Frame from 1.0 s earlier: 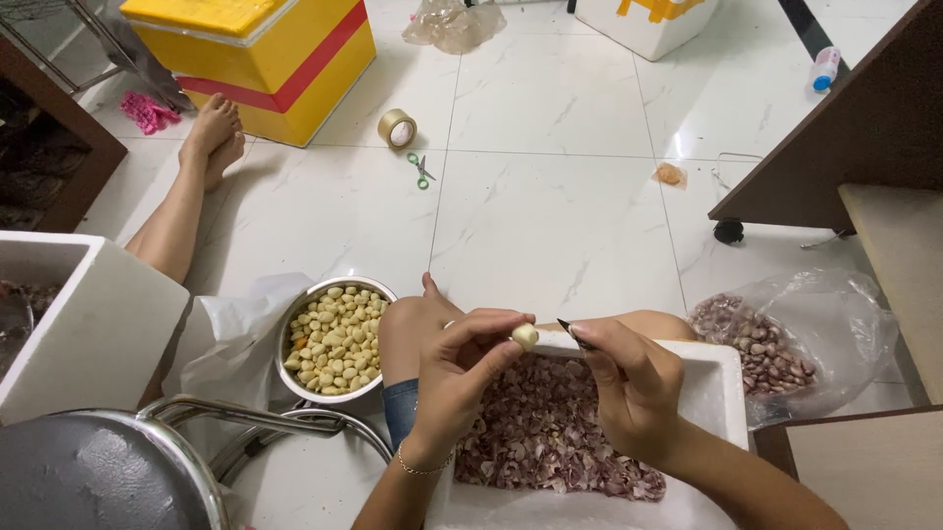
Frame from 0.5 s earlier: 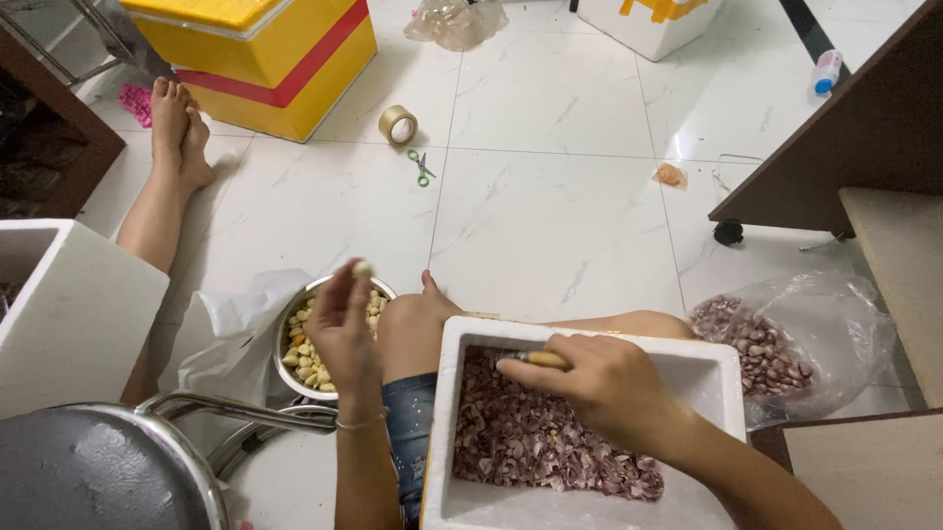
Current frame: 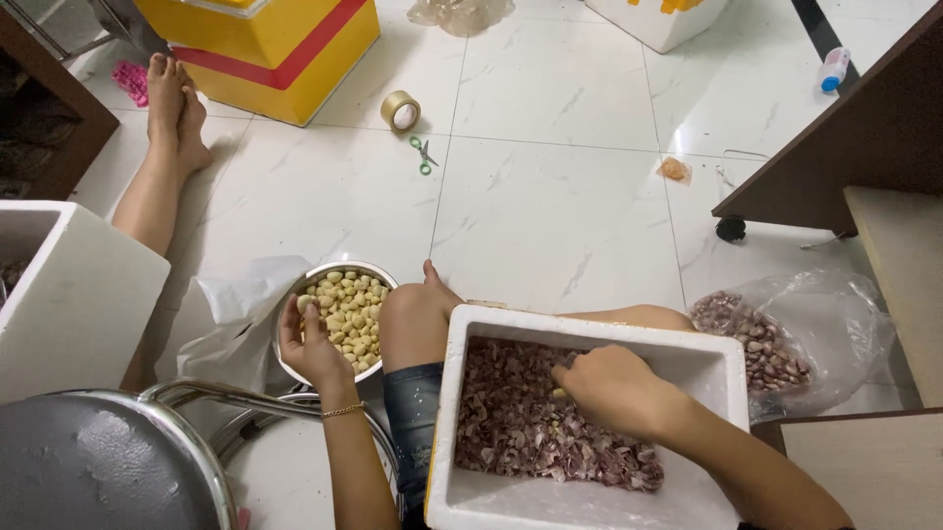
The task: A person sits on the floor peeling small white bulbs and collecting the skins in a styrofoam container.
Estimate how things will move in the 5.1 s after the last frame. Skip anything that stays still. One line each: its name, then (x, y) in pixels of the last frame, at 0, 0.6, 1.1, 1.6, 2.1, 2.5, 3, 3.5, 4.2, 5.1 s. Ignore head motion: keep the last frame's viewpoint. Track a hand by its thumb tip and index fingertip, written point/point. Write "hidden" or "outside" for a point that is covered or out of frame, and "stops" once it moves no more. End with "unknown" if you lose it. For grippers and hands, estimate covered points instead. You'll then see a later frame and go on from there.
small knife with wooden handle: (560, 390) (586, 363) hidden hidden hidden hidden (676, 446) hidden hidden hidden
white styrofoam box of purple skins: (586, 421) (586, 421) (589, 436) (540, 412) (534, 407) (534, 406) (531, 401) (533, 404) (529, 402) (538, 401)
clear plastic bag of unpeeled garlic: (781, 343) (781, 343) (781, 343) (789, 359) (787, 362) (789, 384) (775, 383) (771, 398) (754, 380) (754, 380)
left hand: (308, 308)/(293, 297) (344, 323)/(338, 305) (462, 397)/(449, 321) (421, 386)/(387, 323) (426, 379)/(386, 319) (427, 381)/(386, 322) (425, 380)/(382, 322) (426, 381)/(385, 322) (420, 381)/(381, 319) (425, 370)/(394, 315)
right hand: (573, 394)/(578, 387) (613, 371)/(600, 359) (787, 375)/(784, 389) (676, 403)/(686, 402) (675, 410)/(685, 409) (656, 432)/(668, 432) (674, 451)/(668, 465) (695, 450)/(691, 454) (710, 401)/(722, 379) (706, 392)/(715, 386)

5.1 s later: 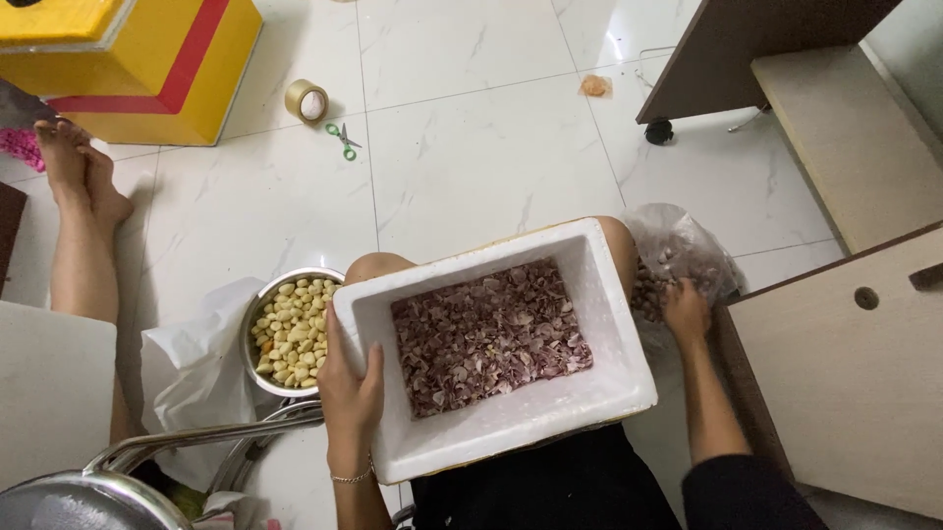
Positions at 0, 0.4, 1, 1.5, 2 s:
small knife with wooden handle: hidden (726, 280) (569, 331) (554, 331) (555, 330)
garlic clove with pale skin: hidden (696, 265) (519, 336) (513, 336) (509, 335)
left hand: (374, 349)/(327, 305) (403, 357)/(336, 309) (512, 372)/(501, 327) (502, 361)/(502, 341) (493, 359)/(494, 345)
right hand: (671, 290)/(679, 282) (692, 274)/(689, 264) (525, 350)/(520, 323) (512, 356)/(512, 329) (516, 348)/(509, 327)

